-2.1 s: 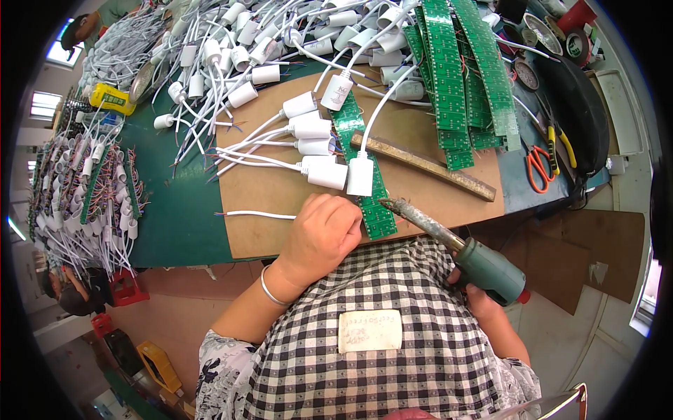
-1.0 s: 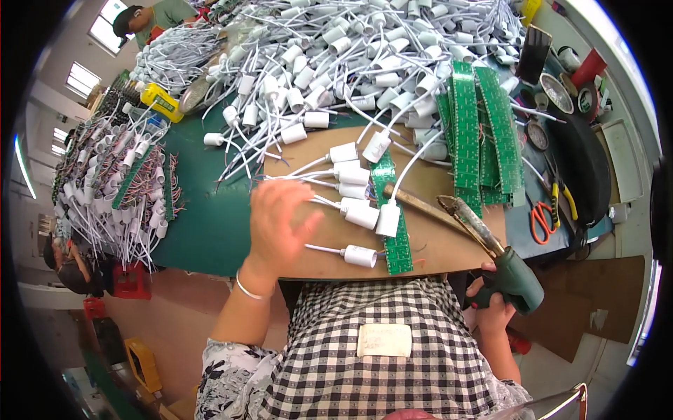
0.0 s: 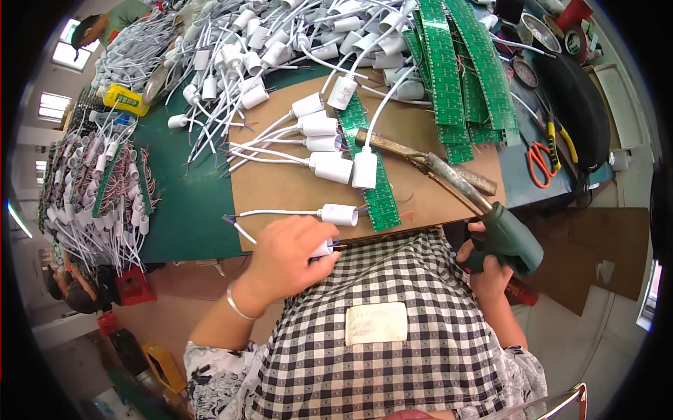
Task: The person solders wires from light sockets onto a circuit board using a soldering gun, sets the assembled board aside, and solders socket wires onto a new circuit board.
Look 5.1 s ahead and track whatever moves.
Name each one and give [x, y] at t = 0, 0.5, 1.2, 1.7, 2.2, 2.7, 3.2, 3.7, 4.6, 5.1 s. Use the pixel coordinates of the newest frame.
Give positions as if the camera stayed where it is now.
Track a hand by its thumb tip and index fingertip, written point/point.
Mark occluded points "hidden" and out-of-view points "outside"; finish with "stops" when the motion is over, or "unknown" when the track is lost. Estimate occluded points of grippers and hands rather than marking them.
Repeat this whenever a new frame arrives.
green soldering gun: [500, 224] [491, 246] [466, 266] [469, 265] [476, 258] [476, 194] [419, 202] [419, 201] [489, 253] [469, 266]
white light socket with wire: [339, 214] [339, 214] [339, 214] [339, 214] [339, 214] [340, 214] hidden hidden [349, 199] [352, 201]
white light socket with wire: [320, 248] [341, 219] [342, 220] [342, 219] [342, 218] [343, 225] hidden hidden [341, 217] [341, 221]
left hand: [332, 250]/[330, 232] [358, 228]/[358, 224] [360, 228]/[359, 228] unknown
right hand: [488, 258]/[481, 221] [482, 280]/[477, 243] [459, 286]/[456, 270] [460, 289]/[462, 264] [468, 281]/[461, 267] [462, 246]/[450, 200] [413, 242]/[400, 195] [411, 244]/[402, 201] [482, 285]/[470, 255] [463, 291]/[461, 273]

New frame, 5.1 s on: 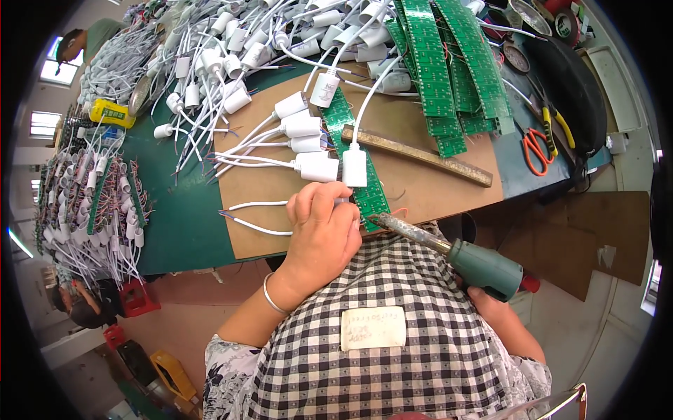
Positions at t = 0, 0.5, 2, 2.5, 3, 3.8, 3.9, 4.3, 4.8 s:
green soldering gun: [468, 260] [464, 256] [468, 252] [477, 248] [477, 247] [505, 217] [509, 205] [478, 136] [472, 122]
green circuit board with sockets: [357, 166] [357, 166] [357, 166] [357, 166] [357, 166] [357, 166] [357, 166] [355, 162] [327, 168]
right hand: [463, 287]/[460, 267] [460, 287]/[463, 251] [466, 283]/[460, 252] [476, 282]/[467, 245] [472, 280]/[463, 245] [496, 257]/[480, 215] [504, 248]/[482, 204] [485, 182]/[455, 144] [468, 169]/[458, 121]

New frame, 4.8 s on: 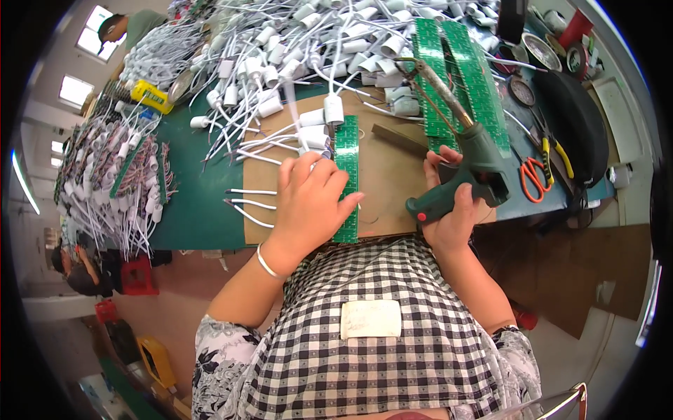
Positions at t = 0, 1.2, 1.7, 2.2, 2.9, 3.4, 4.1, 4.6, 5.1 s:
green soldering gun: [476, 149] [485, 183] [493, 191] [511, 186] [524, 198] [527, 203] [548, 203] [562, 155] [556, 154]
green circuit board with sockets: [346, 176] [93, 110] [187, 124] [179, 131] stops
bunch of white wired sockets: [242, 84] [242, 84] [242, 84] [249, 81] [256, 89] [247, 63] [345, 12] [355, 35] [355, 35]
bunch of white wired sockets: hidden hidden hidden hidden hidden hidden [208, 35] [208, 35] [245, 20]
white light socket with wire: hidden [259, 113] [259, 113] [259, 113] [259, 113] [285, 99] [300, 133] stops
left hand: [357, 196]/[345, 172] [86, 92]/[98, 77] [196, 135]/[195, 116] [252, 98]/[234, 87] [246, 131]/[243, 84] [218, 84]/[226, 61] [302, 28]/[308, 13] [223, 69]/[233, 32] [246, 39]/[249, 26]
right hand: [469, 188]/[465, 149] [472, 218]/[464, 176] [476, 229]/[470, 191] [500, 226]/[485, 187] [513, 234]/[497, 198] [518, 236]/[505, 199] [542, 231]/[525, 193] [559, 191]/[538, 159] [547, 184]/[531, 155]

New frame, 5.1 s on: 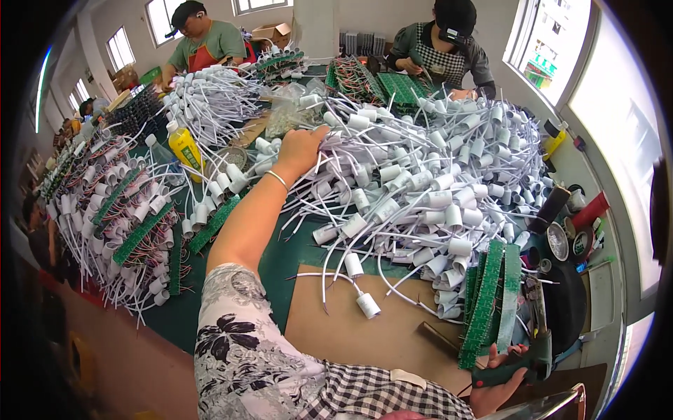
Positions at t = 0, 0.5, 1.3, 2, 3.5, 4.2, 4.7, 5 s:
green circuit board with sockets: [214, 224] [245, 210] [302, 186] [241, 159] [249, 184] stops
bunch of white wired sockets: [339, 142] [433, 109] [415, 154] hidden hidden hidden hidden hidden
bunch of white wired sockets: hidden hidden hidden [297, 174] [336, 161] [452, 169] [441, 178] [441, 178]
left hand: [316, 145]/[324, 131] [413, 125]/[424, 104] [306, 206]/[296, 180] [233, 161]/[230, 158] [322, 162]/[331, 130] [408, 210]/[422, 165] [267, 168]/[272, 162] [300, 139]/[306, 131]
right hand: [525, 368]/[521, 345] [529, 369]/[524, 347] [527, 378]/[523, 354] [520, 372]/[515, 347] [525, 382]/[522, 357] [528, 377]/[523, 352] [530, 371]/[524, 346] [529, 371]/[525, 347]

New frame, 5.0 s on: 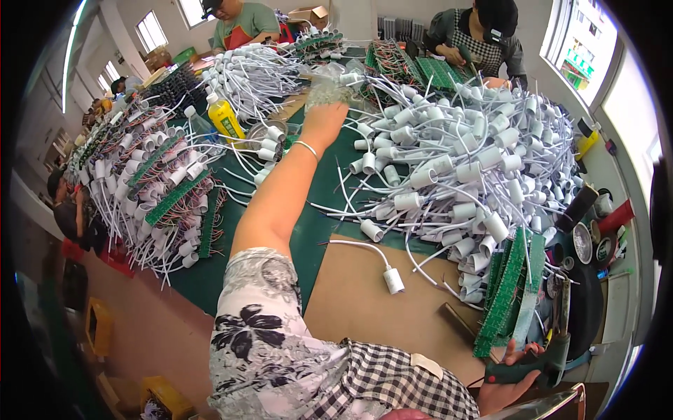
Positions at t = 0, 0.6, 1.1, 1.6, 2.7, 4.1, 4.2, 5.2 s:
green soldering gun: [554, 350] [542, 390] [565, 362] [537, 405] [550, 389] [550, 368] [550, 369] [535, 352]
long metal bar: [465, 330] [465, 330] [465, 330] [465, 330] [465, 330] [474, 321] [473, 323] [452, 343]
green circuit board strip: hidden hidden hidden hidden [536, 305] [419, 326] stops
white light socket with wire: [393, 280] [393, 280] [393, 280] [393, 280] [393, 280] [393, 280] [393, 280] [408, 282]
right hand: [539, 371]/[539, 344] [538, 397]/[543, 369] [522, 418]/[530, 392] outside/[528, 395] [534, 402]/[542, 377] [535, 386]/[539, 358] [535, 387]/[538, 359] [517, 380]/[511, 344]

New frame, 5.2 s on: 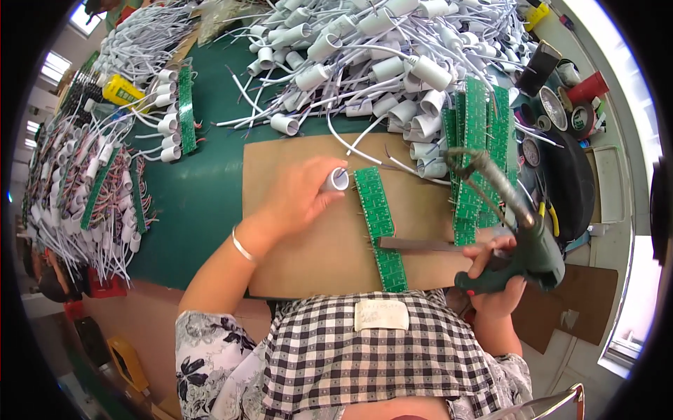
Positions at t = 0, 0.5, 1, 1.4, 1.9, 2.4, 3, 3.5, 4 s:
green soldering gun: [533, 244] [482, 232] [470, 237] [455, 239] [444, 230] [442, 228] [439, 227] [439, 227] [452, 231]
left hand: [337, 195]/[343, 164] [346, 195]/[343, 183] [347, 182]/[348, 173] stops
right hand: [519, 285]/[498, 235] [480, 263]/[460, 237] [459, 266]/[451, 238] [439, 271]/[442, 247] [435, 264]/[437, 237] stops

